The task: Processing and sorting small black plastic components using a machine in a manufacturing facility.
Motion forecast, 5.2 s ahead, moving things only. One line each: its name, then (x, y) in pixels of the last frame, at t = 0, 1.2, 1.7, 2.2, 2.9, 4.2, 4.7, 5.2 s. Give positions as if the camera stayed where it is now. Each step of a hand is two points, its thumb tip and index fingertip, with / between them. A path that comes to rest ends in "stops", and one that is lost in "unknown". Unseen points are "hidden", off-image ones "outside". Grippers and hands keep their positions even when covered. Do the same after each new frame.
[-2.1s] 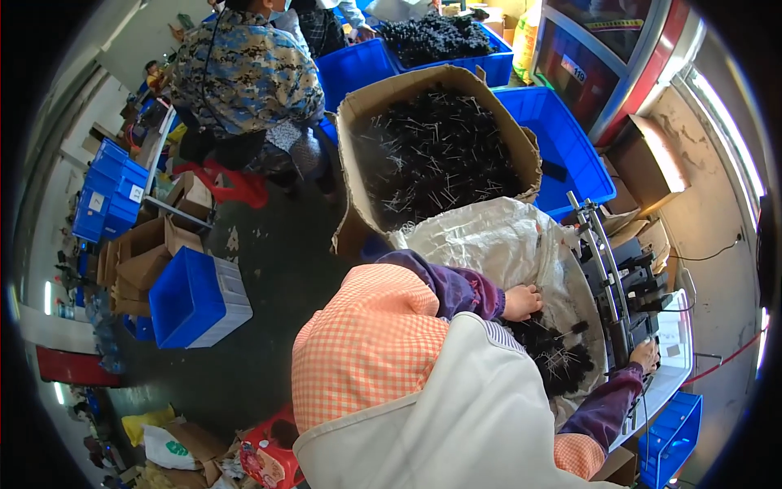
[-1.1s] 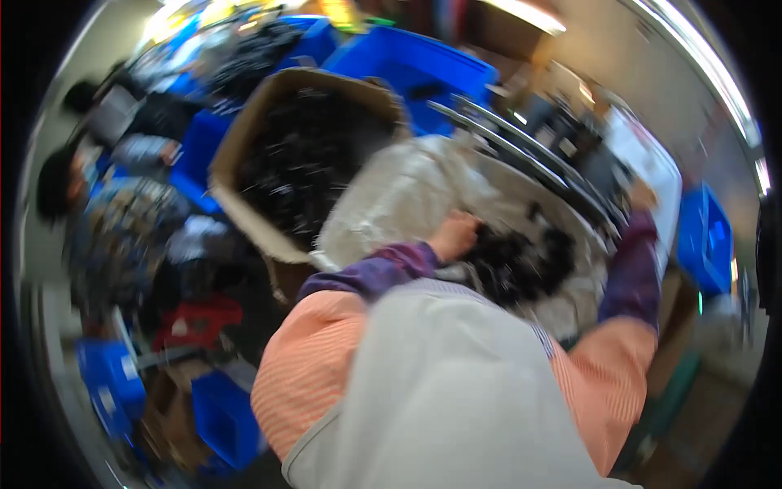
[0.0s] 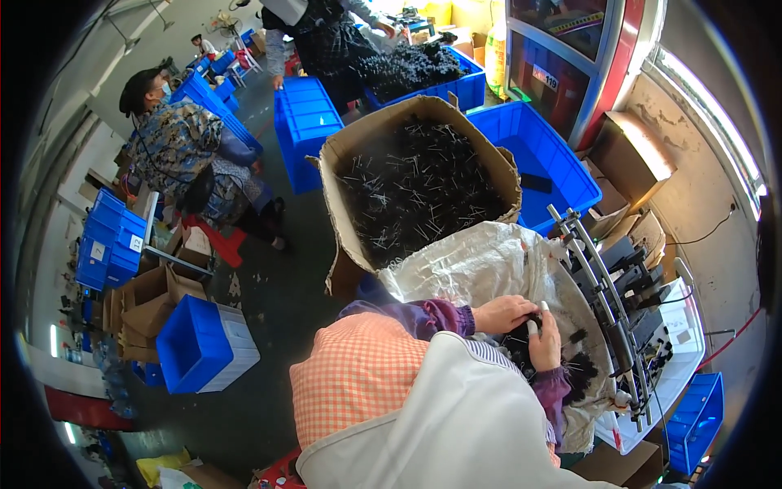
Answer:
small black wire-stem brush: (534, 322) (539, 337) (539, 340) (633, 361) (645, 316) (642, 321) (641, 316) (674, 335)
small black wire-stem brush: hidden hidden hidden hidden hidden hidden (556, 300) (587, 324)
left hand: (526, 319)/(536, 312) (511, 363)/(521, 344) (512, 357)/(516, 348) (523, 331)/(525, 324) (547, 318)/(549, 312) (543, 313)/(536, 304) (551, 300)/(560, 296) (581, 320)/(586, 316)
right hand: (532, 325)/(545, 305) (536, 336)/(543, 329) (535, 339)/(542, 330) (632, 355)/(637, 352) (645, 322)/(650, 317) (640, 323)/(645, 325) (639, 318)/(642, 319) (666, 348)/(667, 351)

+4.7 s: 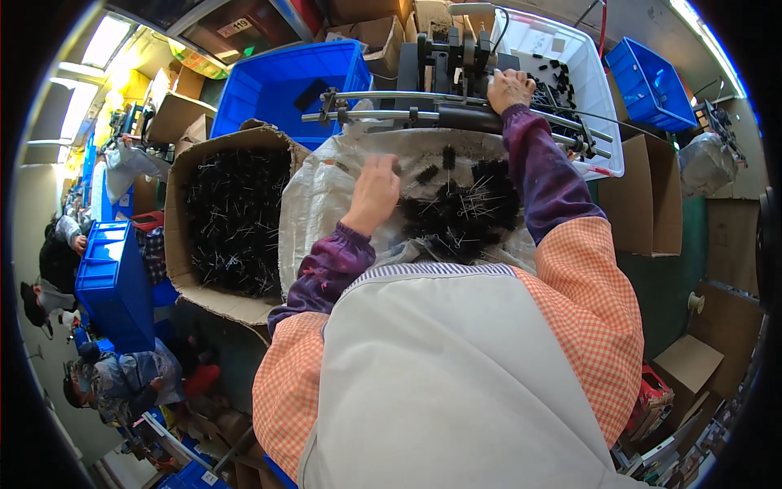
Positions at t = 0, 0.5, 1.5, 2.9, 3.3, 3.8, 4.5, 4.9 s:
black sliding machine carriage: (479, 106) (504, 109) (499, 109) (480, 106) (504, 102) (504, 102) (496, 108) (499, 108)
small black wire-stem brush: (492, 77) (541, 56) hidden hidden hidden hidden hidden hidden
small black wire-stem brush: (396, 166) (440, 151) (496, 72) (492, 76) hidden hidden hidden hidden
small black wire-stem brush: (428, 175) (428, 175) (433, 173) (422, 149) (429, 142) (475, 120) (495, 72) (499, 74)
small black wire-stem brush: (448, 158) (448, 158) (448, 158) (448, 158) (448, 158) hidden hidden (430, 174)
left hand: (391, 172)/(395, 159) (430, 156)/(431, 147) (427, 186)/(428, 169) (429, 155)/(429, 137) (436, 143)/(429, 131) (463, 143)/(458, 130) (422, 174)/(425, 169) (436, 180)/(429, 165)
right hand: (492, 81)/(497, 77) (548, 72)/(553, 73) (498, 77)/(498, 68) (491, 78)/(495, 75) (525, 77)/(529, 75) (485, 121)/(479, 115) (503, 78)/(502, 70) (508, 75)/(509, 69)

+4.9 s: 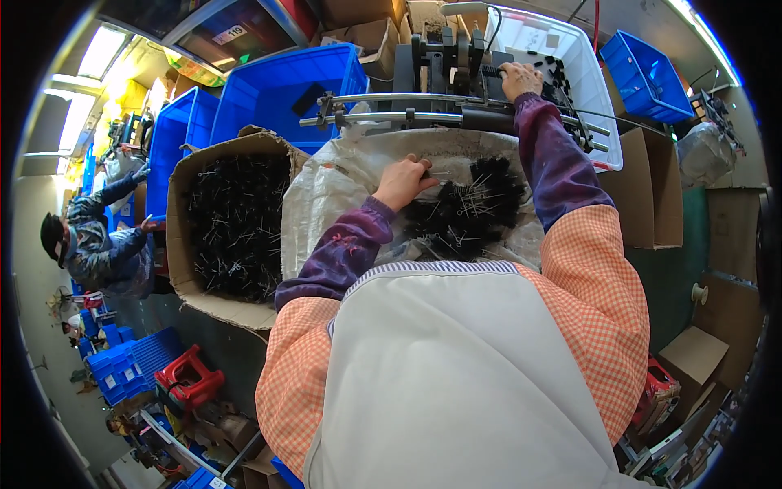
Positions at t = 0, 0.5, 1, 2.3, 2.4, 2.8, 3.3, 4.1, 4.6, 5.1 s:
black sliding machine carriage: (494, 106) (472, 104) (486, 105) (491, 106) (492, 106) (493, 106) (455, 106) (495, 106) stops
small black wire-stem brush: (428, 175) (430, 170) (424, 165) (488, 72) (488, 71) (493, 73) hidden hidden hidden hidden
small black wire-stem brush: hidden hidden hidden hidden hidden hidden hidden (464, 137) (489, 71) (487, 71)
left hand: (434, 181)/(426, 166) (440, 172)/(430, 163) (428, 165)/(430, 157) (448, 202)/(447, 188) (448, 200)/(447, 188) (442, 192)/(445, 176) (420, 181)/(423, 167) (461, 143)/(451, 131) (438, 199)/(438, 183) (434, 187)/(438, 173)
right hand: (501, 73)/(502, 67) (478, 78)/(488, 75) (497, 79)/(501, 75) (492, 75)/(492, 67) (491, 74)/(490, 65) (505, 81)/(511, 75) (470, 75)/(475, 71) (513, 94)/(511, 84) (494, 75)/(494, 68) (493, 73)/(490, 66)

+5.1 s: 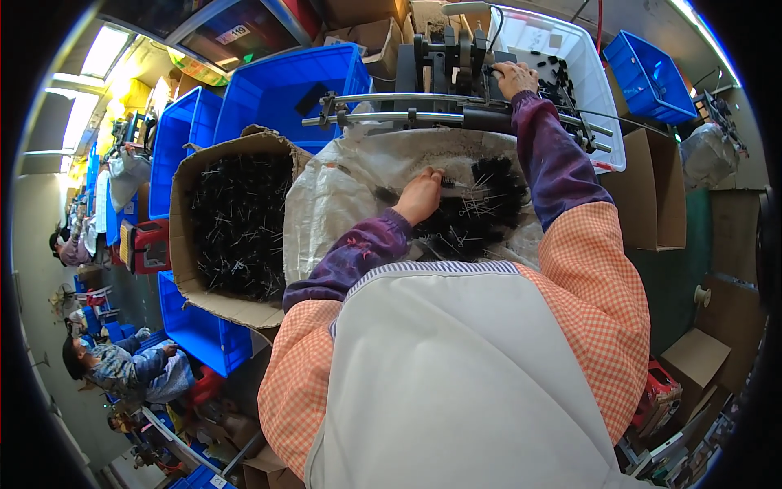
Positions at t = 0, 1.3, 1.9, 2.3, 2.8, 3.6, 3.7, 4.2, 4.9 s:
black sliding machine carriage: (495, 106) (500, 106) (498, 107) (495, 106) (495, 106) (457, 105) (465, 105) (501, 105) (499, 106)
small black wire-stem brush: (446, 183) (449, 157) (498, 75) (492, 71) (491, 71) hidden hidden hidden hidden
small black wire-stem brush: (386, 194) hidden hidden hidden hidden (397, 195) (391, 192) (417, 172) (498, 75)
left hand: (437, 187)/(441, 172) (443, 160)/(443, 148) (422, 183)/(414, 169) (406, 211)/(400, 194) (395, 211)/(390, 196) (386, 190)/(391, 184) (381, 186)/(386, 179) (412, 170)/(417, 159) (421, 215)/(415, 198)
right hand: (497, 74)/(494, 66) (526, 74)/(530, 71) (501, 81)/(500, 73) (497, 76)/(496, 66) (497, 72)/(495, 65) (474, 76)/(478, 72) (480, 76)/(483, 72) (525, 71)/(532, 71) (498, 76)/(500, 70)

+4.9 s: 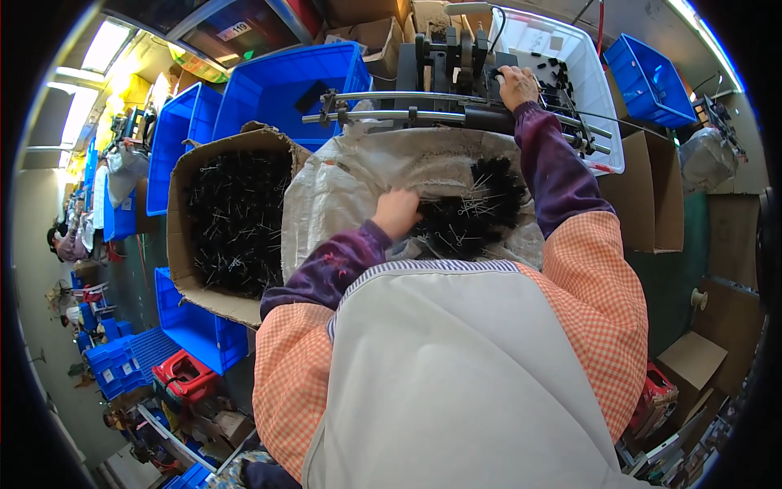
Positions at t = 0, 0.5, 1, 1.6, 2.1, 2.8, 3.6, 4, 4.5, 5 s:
black sliding machine carriage: (497, 106) (493, 106) (497, 106) (457, 104) (499, 106) (498, 109) (492, 106) (493, 107) (464, 105) (500, 109)
small black wire-stem brush: hidden hidden hidden (409, 187) (450, 139) (502, 80) (489, 70) (495, 73) (499, 75) (503, 78)
left hand: (418, 214)/(413, 197) (407, 216)/(405, 207) (403, 215)/(405, 207) (397, 187)/(398, 185) unknown
right hand: (496, 76)/(498, 70) (495, 75)/(495, 66) (503, 75)/(503, 68) (472, 77)/(477, 72) (516, 75)/(518, 74) (503, 85)/(503, 77) (497, 74)/(496, 66) (500, 80)/(508, 77) (478, 75)/(482, 72) (510, 85)/(514, 82)

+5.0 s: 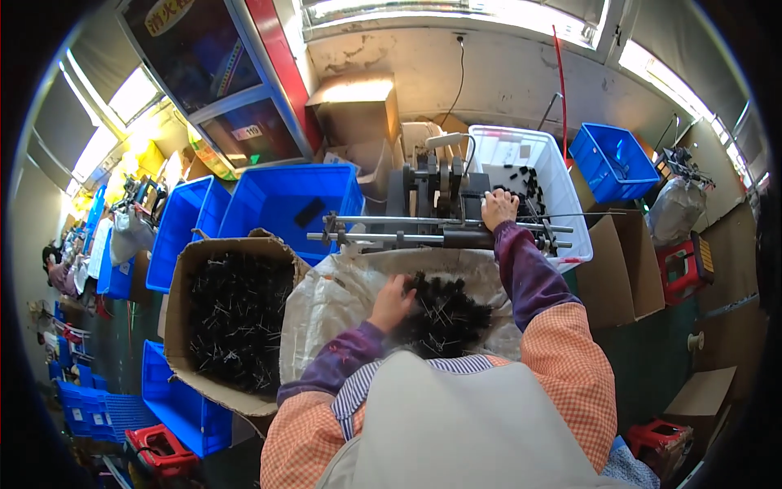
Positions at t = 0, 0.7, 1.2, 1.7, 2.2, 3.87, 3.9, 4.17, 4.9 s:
small black wire-stem brush: (477, 196) (510, 167) hidden hidden hidden hidden hidden hidden hidden
small black wire-stem brush: hidden hidden hidden (386, 299) hidden (386, 280) (387, 279) (386, 283) (453, 280)
left hand: (413, 292)/(408, 280) (405, 296)/(403, 285) (403, 305)/(399, 298) (393, 301)/(391, 294) (425, 306)/(409, 280) outside outside outside (411, 310)/(414, 302)
right hand: (482, 201)/(486, 197) (508, 180)/(508, 179) (504, 220)/(506, 209) (429, 274)/(423, 260) (442, 273)/(440, 263) (385, 287)/(382, 275) (385, 287)/(382, 275) (389, 292)/(384, 279) (458, 285)/(458, 271)

